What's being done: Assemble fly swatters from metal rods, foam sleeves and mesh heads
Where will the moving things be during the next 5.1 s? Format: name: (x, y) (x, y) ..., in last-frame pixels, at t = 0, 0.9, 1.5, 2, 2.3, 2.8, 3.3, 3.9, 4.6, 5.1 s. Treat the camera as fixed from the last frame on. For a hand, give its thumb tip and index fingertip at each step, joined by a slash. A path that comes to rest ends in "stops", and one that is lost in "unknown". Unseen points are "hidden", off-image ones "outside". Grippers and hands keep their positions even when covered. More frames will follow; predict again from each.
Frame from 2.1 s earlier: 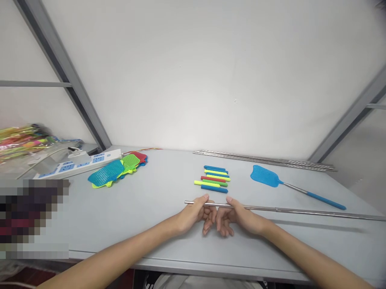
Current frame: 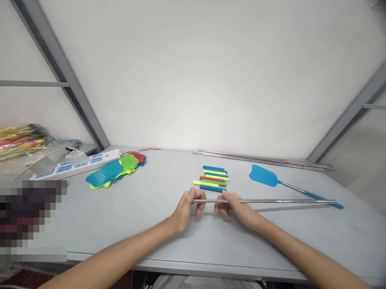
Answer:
silver telescopic metal rod: (263, 201) (279, 209) (279, 211) (279, 211) (279, 211) (278, 209) (273, 200) (269, 196) (269, 187) (272, 200)
left hand: (193, 187)/(202, 211) (202, 192)/(210, 223) (203, 193)/(209, 223) (206, 194)/(210, 223) (209, 195)/(208, 221) (212, 196)/(209, 220) (212, 196)/(209, 219) (209, 186)/(204, 204) (195, 176)/(194, 192) (197, 182)/(203, 207)
right hand: (224, 190)/(217, 214) (227, 197)/(216, 229) (226, 198)/(216, 232) (225, 199)/(213, 232) (226, 199)/(213, 234) (226, 198)/(215, 239) (226, 194)/(224, 229) (222, 187)/(222, 210) (237, 177)/(237, 193) (231, 186)/(223, 214)

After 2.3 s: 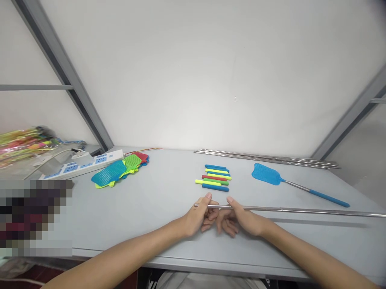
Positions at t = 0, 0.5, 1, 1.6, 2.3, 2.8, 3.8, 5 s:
silver telescopic metal rod: (282, 210) (281, 208) (276, 198) (272, 194) (272, 186) (275, 198) (272, 201) (278, 207)
left hand: (212, 194)/(211, 219) (214, 195)/(212, 218) (215, 194)/(212, 217) (211, 185)/(207, 203) (197, 175)/(197, 191) (199, 181)/(206, 205) (206, 192)/(213, 218) (209, 196)/(214, 224)
right hand: (228, 197)/(216, 232) (228, 197)/(218, 237) (228, 193)/(227, 227) (225, 186)/(225, 208) (239, 176)/(239, 191) (233, 185)/(225, 212) (231, 191)/(221, 222) (228, 197)/(222, 233)

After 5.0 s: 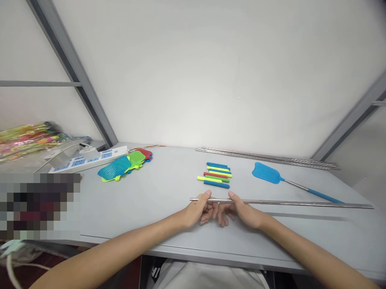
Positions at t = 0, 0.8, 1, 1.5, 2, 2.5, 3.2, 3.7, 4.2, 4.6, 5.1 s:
silver telescopic metal rod: (276, 202) (281, 184) (281, 177) (268, 169) (260, 176) (262, 179) (260, 181) (257, 182) (258, 181) (259, 182) (262, 181)
left hand: (211, 191)/(214, 217) (210, 179)/(206, 193) (214, 183)/(211, 196) (221, 198)/(213, 206) (221, 199)/(214, 209) (219, 201)/(215, 210) (220, 200)/(217, 210) (220, 195)/(213, 206) (222, 198)/(216, 206) (219, 199)/(215, 208) (220, 200)/(214, 209)
right hand: (229, 192)/(222, 226) (235, 176)/(232, 191) (243, 169)/(237, 183) (247, 166)/(246, 171) (259, 172)/(262, 175) (258, 174)/(262, 183) (250, 178)/(255, 187) (256, 175)/(260, 181) (256, 176)/(260, 181) (253, 177)/(259, 186) (254, 176)/(259, 187)

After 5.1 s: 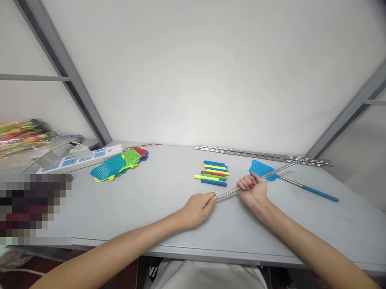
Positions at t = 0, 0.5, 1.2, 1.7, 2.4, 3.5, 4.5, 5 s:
silver telescopic metal rod: (258, 179) (258, 179) (256, 177) (256, 176) (257, 173) (255, 174) (253, 179) (233, 185)
left hand: (216, 199)/(211, 208) (216, 197)/(210, 207) (215, 191)/(209, 200) (215, 191)/(209, 201) (216, 190)/(208, 200) (215, 192)/(208, 202) (210, 195)/(219, 185) (200, 196)/(222, 180)
right hand: (250, 174)/(255, 185) (250, 172)/(255, 184) (251, 171)/(255, 178) (252, 169)/(256, 175) (263, 165)/(266, 167) (271, 165)/(274, 169) (265, 169)/(268, 177) (246, 174)/(249, 184)

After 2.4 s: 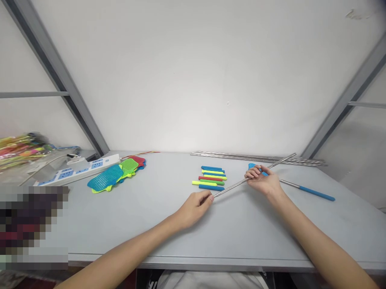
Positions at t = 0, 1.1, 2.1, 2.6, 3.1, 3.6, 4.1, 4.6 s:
silver telescopic metal rod: (253, 176) (252, 178) (250, 182) (231, 189) (224, 199) (226, 203) (224, 202) (218, 200)
left hand: (213, 196)/(206, 206) (213, 197)/(207, 208) (208, 201)/(217, 190) (198, 203)/(220, 185) (212, 204)/(208, 207) (209, 208)/(207, 211) (208, 207)/(207, 210) (211, 203)/(206, 207)
right hand: (259, 168)/(262, 170) (266, 167)/(270, 171) (261, 172)/(265, 179) (243, 178)/(246, 188) (234, 185)/(241, 197) (233, 189)/(240, 202) (230, 189)/(237, 201) (227, 186)/(233, 199)

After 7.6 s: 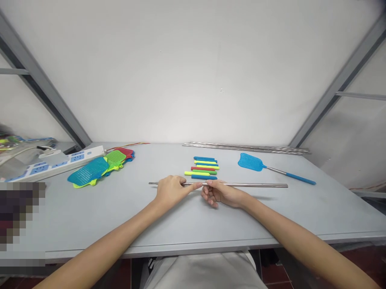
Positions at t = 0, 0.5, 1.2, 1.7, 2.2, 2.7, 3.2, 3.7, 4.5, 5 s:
silver telescopic metal rod: (218, 185) (219, 185) (219, 184) (219, 180) (207, 171) (218, 176) (222, 183) (221, 183) (224, 186) (225, 182)
left hand: (198, 183)/(180, 193) (200, 185)/(183, 198) (199, 186)/(186, 197) (200, 181)/(188, 190) (193, 175)/(181, 185) (194, 175)/(184, 184) (198, 183)/(182, 190) (197, 185)/(184, 194) (196, 187)/(188, 196) (200, 185)/(189, 196)
right hand: (209, 180)/(207, 194) (210, 182)/(211, 195) (209, 182)/(212, 194) (211, 176)/(211, 188) (211, 176)/(206, 184) (214, 169)/(206, 186) (209, 178)/(206, 194) (209, 179)/(207, 194) (209, 182)/(207, 197) (209, 179)/(209, 195)

